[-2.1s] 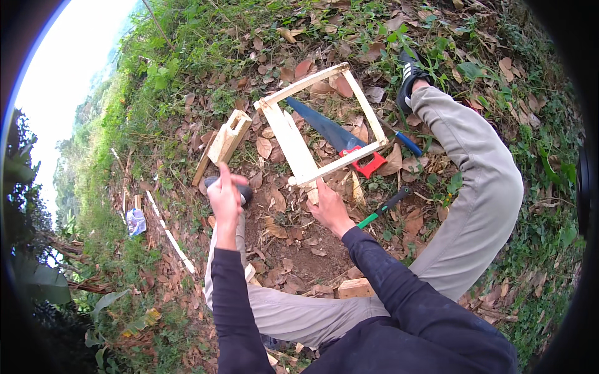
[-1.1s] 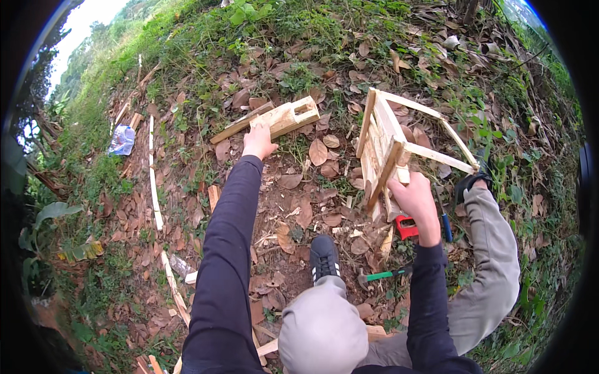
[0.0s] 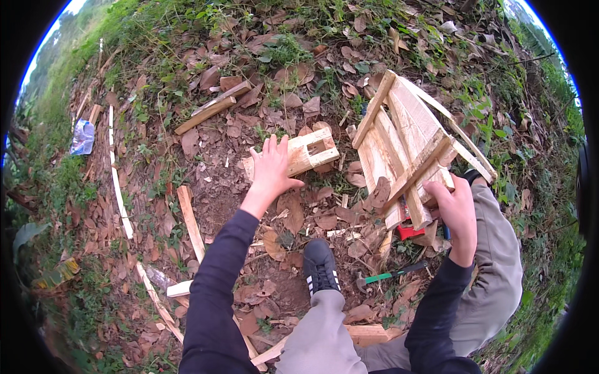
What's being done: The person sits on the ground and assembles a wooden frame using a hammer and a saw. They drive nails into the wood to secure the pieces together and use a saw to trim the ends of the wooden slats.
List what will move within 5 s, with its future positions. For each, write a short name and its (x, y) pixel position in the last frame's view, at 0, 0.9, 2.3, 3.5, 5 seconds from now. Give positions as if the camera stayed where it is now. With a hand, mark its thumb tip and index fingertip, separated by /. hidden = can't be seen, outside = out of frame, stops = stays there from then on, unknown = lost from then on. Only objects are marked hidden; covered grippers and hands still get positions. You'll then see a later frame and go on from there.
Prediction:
wooden frame with slats: (402, 145) (301, 135) (301, 134) (278, 174) (292, 174)
left hand: (300, 182)/(284, 137) (283, 173)/(279, 163) (280, 42)/(283, 59) (259, 233)/(255, 217) (245, 230)/(241, 212)
right hand: (430, 184)/(427, 182) (334, 181)/(332, 175) (327, 173)/(328, 180) (353, 163)/(347, 142) (392, 10)/(394, 16)

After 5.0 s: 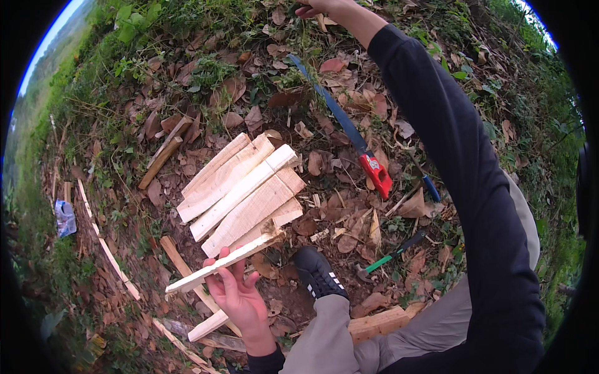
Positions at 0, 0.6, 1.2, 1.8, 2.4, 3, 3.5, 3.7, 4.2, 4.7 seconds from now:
wooden frame with slats: (243, 201) (237, 201) (242, 200) (236, 206) (237, 206) (229, 207) (227, 210) (225, 208) (242, 194) (234, 197)
blue hand saw with red handle: (350, 131) (350, 131) (356, 111) (430, 101) outside (379, 63) (294, 166) (297, 166) (305, 154) (293, 169)
left hand: (217, 272)/(210, 255) (221, 270)/(215, 258) (225, 267)/(218, 252) (229, 267)/(227, 253) (230, 267)/(229, 254) (239, 270)/(238, 254) (209, 278)/(207, 258) (182, 248)/(199, 272) (146, 174)/(162, 211) (195, 244)/(209, 257)
right hand: outside (319, 9)/outside (378, 146)/(389, 146) (464, 140)/(476, 126) outside (395, 135)/(395, 144) (336, 224)/(356, 227) (336, 221)/(354, 225) (340, 211)/(358, 216) (331, 223)/(349, 227)

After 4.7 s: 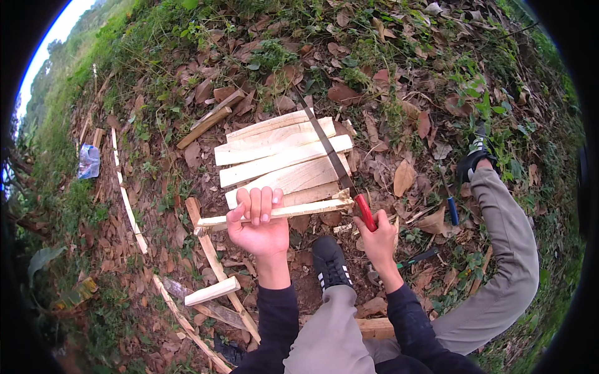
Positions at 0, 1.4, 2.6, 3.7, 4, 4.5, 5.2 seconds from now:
wooden frame with slats: (284, 168) (278, 170) (282, 158) (269, 160) (271, 157) stops
blue hand saw with red handle: (334, 161) (338, 157) (340, 170) (347, 193) (346, 187) (361, 208) (345, 170)
left hand: (237, 203)/(244, 219) (308, 147)/(296, 129) (297, 142)/(289, 125) (286, 137)/(275, 121) (289, 131)/(279, 120) (291, 130)/(283, 118) (293, 132)/(284, 118)
right hand: (357, 218)/(373, 226) (365, 215)/(372, 212) (359, 220)/(360, 224) (370, 249)/(373, 256) (372, 250)/(373, 253) (385, 271)/(389, 277) (359, 222)/(369, 235)

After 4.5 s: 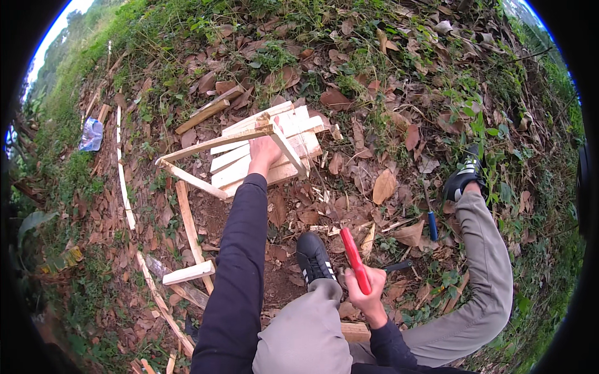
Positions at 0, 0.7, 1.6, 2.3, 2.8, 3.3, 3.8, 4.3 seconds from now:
blue hand saw with red handle: (332, 206) (320, 167) (318, 178) (313, 161) (312, 168) (322, 191) (316, 181) (322, 169)
left hand: (281, 127)/(276, 115) (283, 129)/(277, 115) (280, 129)/(274, 118) (287, 126)/(282, 113) (282, 131)/(277, 116) (283, 126)/(276, 112) (281, 142)/(270, 128) (249, 267)/(253, 263)
right hand: (348, 270)/(352, 277) (327, 219)/(336, 233) (328, 237)/(331, 245) (323, 215)/(324, 218) (321, 225)/(321, 230) (337, 255)/(337, 257) (336, 234)/(341, 243) (345, 206)/(347, 213)

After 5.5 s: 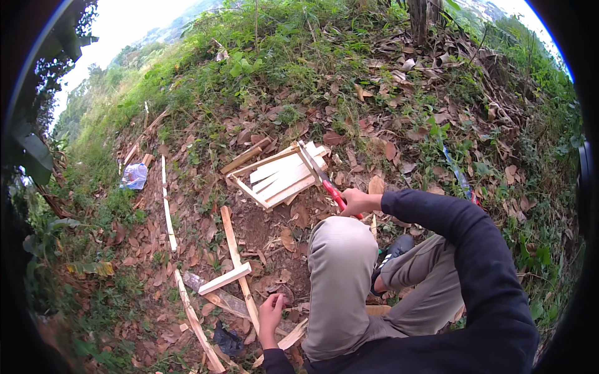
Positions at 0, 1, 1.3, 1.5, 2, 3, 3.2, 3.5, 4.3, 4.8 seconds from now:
blue hand saw with red handle: (318, 173) (324, 166) (329, 163) (329, 170) (334, 185) (338, 179) stops
green and black hammer: (383, 251) (383, 251) hidden hidden hidden (377, 257) (376, 257) (378, 256) (432, 267) (439, 227)
left hand: (280, 296)/(282, 295) (289, 325)/(286, 319) (277, 298)/(276, 290) (247, 257)/(247, 252) (267, 175)/(259, 146) (271, 189)/(262, 152) unknown
right hand: (341, 220)/(346, 209) (344, 201)/(351, 197) (353, 193)/(354, 189) (348, 200)/(348, 197) (354, 211)/(358, 208) (378, 259)/(376, 254) (373, 259)/(371, 253) (374, 257)/(375, 255) (428, 266)/(433, 257) (401, 263)/(408, 260)

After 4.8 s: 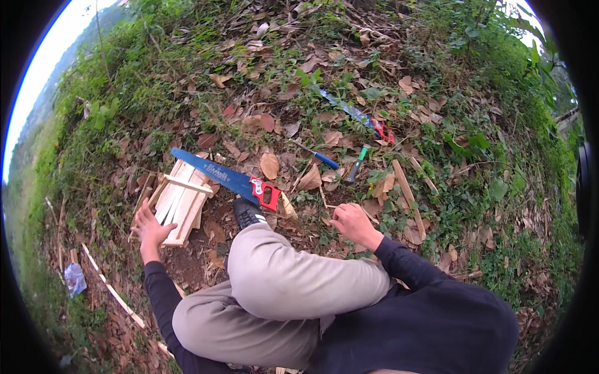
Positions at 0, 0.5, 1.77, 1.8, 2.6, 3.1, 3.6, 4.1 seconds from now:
blue hand saw with red handle: (229, 180) (226, 177) (220, 172) (221, 173) (210, 185) (207, 184) (205, 180) (200, 181)
left hand: (173, 227)/(145, 199) (180, 226)/(149, 201) (165, 185)/(157, 189) (167, 186)/(159, 190) (167, 204)/(164, 209) (169, 205)/(166, 209) (199, 206)/(199, 206) (189, 180)/(181, 177)
right hand: (333, 225)/(338, 219) (275, 197)/(273, 192) (264, 179)/(267, 189) (263, 180)/(267, 191) (246, 212)/(251, 213) (243, 211)/(245, 211) (241, 210)/(246, 213) (233, 212)/(241, 213)

